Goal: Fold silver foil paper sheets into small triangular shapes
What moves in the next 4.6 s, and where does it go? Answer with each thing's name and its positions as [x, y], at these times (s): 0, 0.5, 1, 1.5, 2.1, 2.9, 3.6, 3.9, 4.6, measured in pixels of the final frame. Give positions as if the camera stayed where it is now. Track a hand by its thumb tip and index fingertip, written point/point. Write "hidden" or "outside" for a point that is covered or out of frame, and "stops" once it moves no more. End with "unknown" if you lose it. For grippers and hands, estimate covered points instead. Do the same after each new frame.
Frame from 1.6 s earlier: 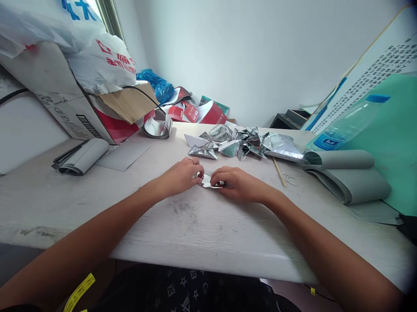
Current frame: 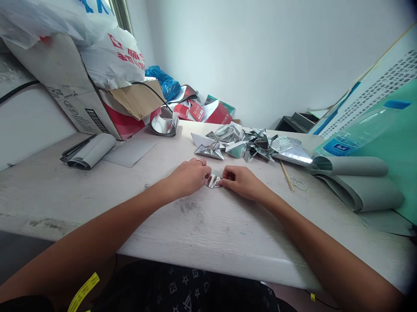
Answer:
left hand: [207, 178]/[207, 179] [209, 177]/[207, 182] [209, 178]/[207, 183] [209, 180]/[210, 187] [214, 187]/[208, 186] [214, 187]/[208, 187] [219, 180]/[206, 187] [220, 185]/[207, 185] [221, 187]/[210, 183]
right hand: [218, 181]/[226, 182] [227, 187]/[221, 189] [230, 188]/[214, 190] [230, 191]/[217, 192] [222, 187]/[225, 186] [223, 185]/[232, 186] stops

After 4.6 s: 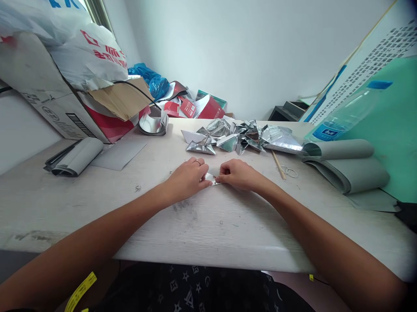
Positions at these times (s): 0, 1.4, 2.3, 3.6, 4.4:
left hand: [214, 182]/[203, 179] [212, 180]/[206, 187] [211, 183]/[210, 184] [203, 185]/[202, 186] [202, 183]/[200, 184]
right hand: [218, 180]/[224, 181] [216, 179]/[220, 182] [231, 180]/[235, 183] [228, 178]/[234, 182] [219, 185]/[216, 182]

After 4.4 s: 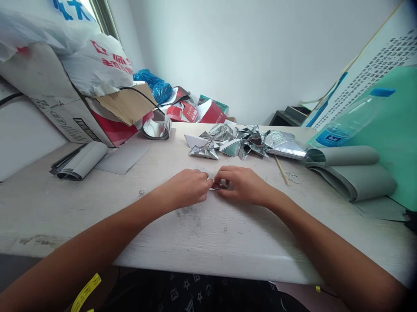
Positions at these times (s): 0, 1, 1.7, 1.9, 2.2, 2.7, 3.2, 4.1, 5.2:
right hand: [222, 190]/[219, 187] [222, 186]/[219, 186] [223, 189]/[215, 190] [224, 190]/[214, 190] [224, 191]/[212, 190] stops

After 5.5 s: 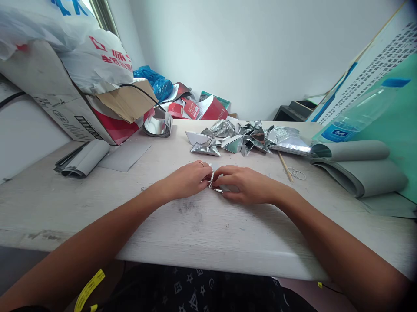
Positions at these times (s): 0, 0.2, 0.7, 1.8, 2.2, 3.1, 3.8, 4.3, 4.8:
left hand: [209, 181]/[208, 182] [210, 181]/[208, 181] [211, 180]/[211, 182] [213, 182]/[211, 181] [209, 179]/[215, 182] [218, 188]/[212, 187] stops
right hand: [226, 194]/[212, 189] [226, 193]/[213, 189] [227, 193]/[213, 190] [229, 192]/[216, 192] [235, 189]/[219, 189] [229, 191]/[221, 197] [230, 193]/[228, 194] [224, 189]/[223, 192] [223, 189]/[223, 191]

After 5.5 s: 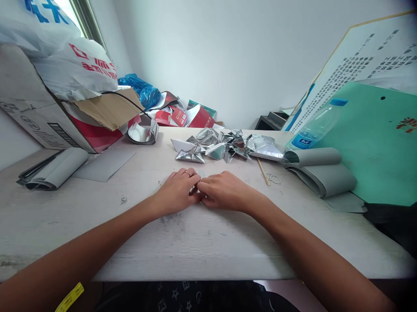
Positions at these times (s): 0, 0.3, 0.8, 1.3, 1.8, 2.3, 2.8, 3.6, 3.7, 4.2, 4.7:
folded silver foil sheet: [198, 191] [199, 190] [201, 189] [204, 190] [209, 197] stops
left hand: [202, 191]/[196, 190] [202, 191]/[194, 190] [202, 193]/[194, 190] [207, 196]/[196, 194] [210, 202]/[202, 200] [210, 202]/[202, 200] [209, 202]/[202, 200] [210, 203]/[201, 199] [210, 203]/[201, 199] [211, 205]/[202, 201] [213, 206]/[203, 201]
right hand: [207, 195]/[208, 194] [205, 198]/[210, 196] [208, 193]/[216, 195] [213, 186]/[217, 186] [208, 187]/[210, 178] [205, 183]/[206, 179] [206, 183]/[208, 180] [211, 178]/[206, 176] [211, 178]/[206, 175] [212, 177]/[207, 174] [209, 178]/[204, 174]

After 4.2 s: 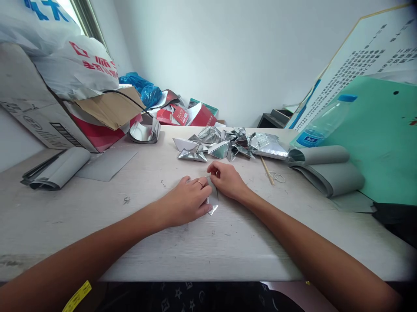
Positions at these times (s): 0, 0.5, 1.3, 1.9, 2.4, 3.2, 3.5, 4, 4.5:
folded silver foil sheet: [213, 196] [213, 198] [212, 198] [213, 197] [212, 197] [212, 198] [212, 197] [209, 195] [198, 191]
left hand: [214, 205]/[204, 200] [216, 206]/[205, 201] [214, 206]/[205, 202] [214, 205]/[204, 202] [213, 205]/[205, 203] [214, 206]/[205, 204] [214, 206]/[206, 203] [207, 202]/[202, 202] [195, 196]/[206, 185]
right hand: [215, 176]/[209, 174] [212, 178]/[206, 173] [212, 181]/[206, 179] [218, 181]/[204, 176] [214, 175]/[209, 173] [213, 171]/[207, 169] [217, 176]/[213, 178] [220, 179]/[212, 185] [208, 192]/[205, 186]

